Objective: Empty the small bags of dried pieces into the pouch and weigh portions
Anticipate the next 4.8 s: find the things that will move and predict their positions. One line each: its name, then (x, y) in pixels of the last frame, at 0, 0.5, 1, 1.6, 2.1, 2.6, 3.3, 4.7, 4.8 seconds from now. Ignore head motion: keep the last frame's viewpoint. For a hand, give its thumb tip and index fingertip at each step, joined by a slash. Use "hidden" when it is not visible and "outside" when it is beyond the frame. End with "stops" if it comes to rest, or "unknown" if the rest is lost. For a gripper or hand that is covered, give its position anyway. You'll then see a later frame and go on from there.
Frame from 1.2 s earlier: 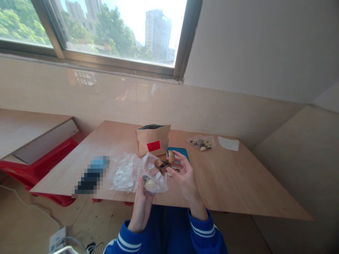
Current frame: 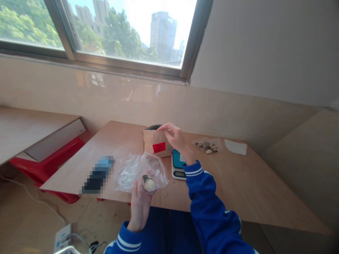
small clear zip bag: (152, 174) (156, 173) (148, 171) (146, 171) (154, 181) (134, 173) (137, 175) hidden hidden
small clear zip bag: (210, 147) (210, 147) (210, 147) (210, 147) (210, 147) (210, 147) hidden (169, 182) (169, 181)
handful of pale and dark dried pieces: (149, 183) (155, 180) (165, 146) hidden hidden hidden hidden hidden hidden
left hand: (137, 177)/(149, 170) (153, 183)/(153, 172) (144, 179)/(142, 169) (142, 180)/(137, 168) (141, 171)/(145, 172) (129, 158)/(130, 164) (140, 167)/(141, 164) (175, 188)/(177, 192) (176, 189)/(177, 193)
right hand: (168, 133)/(160, 133) (160, 186)/(151, 174) (163, 150)/(167, 141) (161, 140)/(158, 138) (161, 158)/(155, 159) (194, 143)/(191, 144) unknown

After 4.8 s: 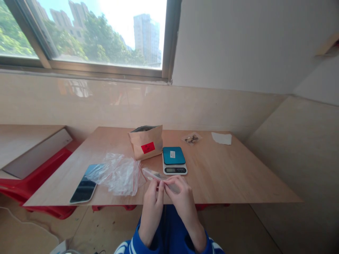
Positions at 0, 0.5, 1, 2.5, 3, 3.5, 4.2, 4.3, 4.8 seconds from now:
small clear zip bag: (155, 176) (168, 178) (167, 178) hidden (142, 170) (149, 168) (153, 169) (152, 168) (129, 172)
handful of white and black dried pieces: hidden (165, 181) (168, 177) (166, 129) hidden hidden hidden hidden hidden
handful of tan dried pieces: hidden hidden hidden hidden (141, 182) (144, 177) (152, 171) (155, 167) (145, 124)
left hand: (164, 183)/(166, 186) (160, 184)/(159, 196) (155, 181)/(165, 173) unknown
right hand: (165, 183)/(164, 186) (184, 168)/(184, 172) (181, 165)/(181, 165) (160, 135)/(165, 125) (142, 133)/(143, 137) (153, 166)/(148, 163) (150, 178)/(149, 167) (152, 173)/(152, 163) (147, 126)/(147, 114)

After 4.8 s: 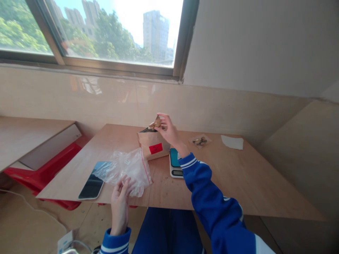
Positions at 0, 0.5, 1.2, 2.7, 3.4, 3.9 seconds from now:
small clear zip bag: (200, 141) (200, 141) (201, 140) (176, 186) (183, 191) (179, 192)
left hand: (129, 180)/(126, 177) (119, 170)/(118, 165) (132, 168)/(125, 165) (177, 191)/(178, 201) (167, 193)/(163, 206) (160, 185)/(170, 177)
right hand: (156, 127)/(158, 114) (159, 129)/(154, 130) (200, 144)/(199, 143) (176, 188)/(177, 189) (194, 176)/(195, 179) (191, 177)/(191, 177)

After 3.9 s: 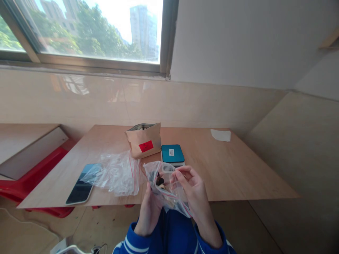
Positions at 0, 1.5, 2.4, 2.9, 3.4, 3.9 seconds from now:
small clear zip bag: (166, 186) (148, 174) (140, 177) (141, 175) (146, 175) (145, 175)
handful of tan and dark dried pieces: (161, 182) (151, 161) (148, 128) hidden hidden hidden
handful of brown dried pieces: hidden (144, 180) (137, 184) (139, 181) (143, 180) (144, 181)
left hand: (149, 181)/(159, 173) (133, 172)/(140, 167) (127, 173)/(133, 167) (127, 174)/(135, 167) (136, 174)/(136, 168) (135, 174)/(138, 169)
right hand: (177, 170)/(178, 171) (154, 164)/(153, 158) (145, 128)/(150, 130) (148, 124)/(146, 125) (146, 171)/(137, 167) (145, 164)/(140, 163)

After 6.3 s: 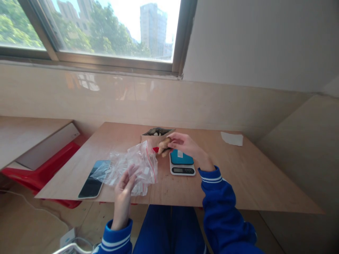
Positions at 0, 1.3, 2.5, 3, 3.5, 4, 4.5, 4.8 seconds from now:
small clear zip bag: (141, 164) (134, 171) stops
right hand: (167, 145)/(165, 141) (164, 129)/(164, 130) (160, 129)/(160, 116) (166, 136)/(170, 120) (207, 166)/(204, 163) stops

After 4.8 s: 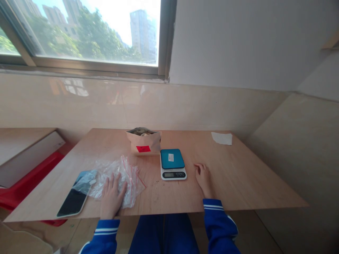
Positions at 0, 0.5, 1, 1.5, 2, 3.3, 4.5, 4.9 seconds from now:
brown paper pouch with red label: (144, 141) (144, 141) (144, 141) (144, 141) (144, 157) (142, 152) (146, 145) (146, 145)
tan dried root pieces: hidden hidden hidden (144, 128) (174, 153) hidden (174, 152) (174, 152)
left hand: (125, 184)/(120, 174) (125, 184)/(120, 174) (125, 184)/(120, 174) (124, 184)/(120, 174) (137, 164)/(125, 151) (138, 158)/(132, 149) (141, 151)/(134, 148) (141, 151)/(134, 148)
right hand: (197, 168)/(194, 166) (169, 145)/(164, 142) (144, 133)/(142, 133) (147, 128)/(149, 128) (176, 156)/(175, 156) (149, 157)/(151, 155) (172, 162)/(170, 156) (154, 170)/(155, 163)

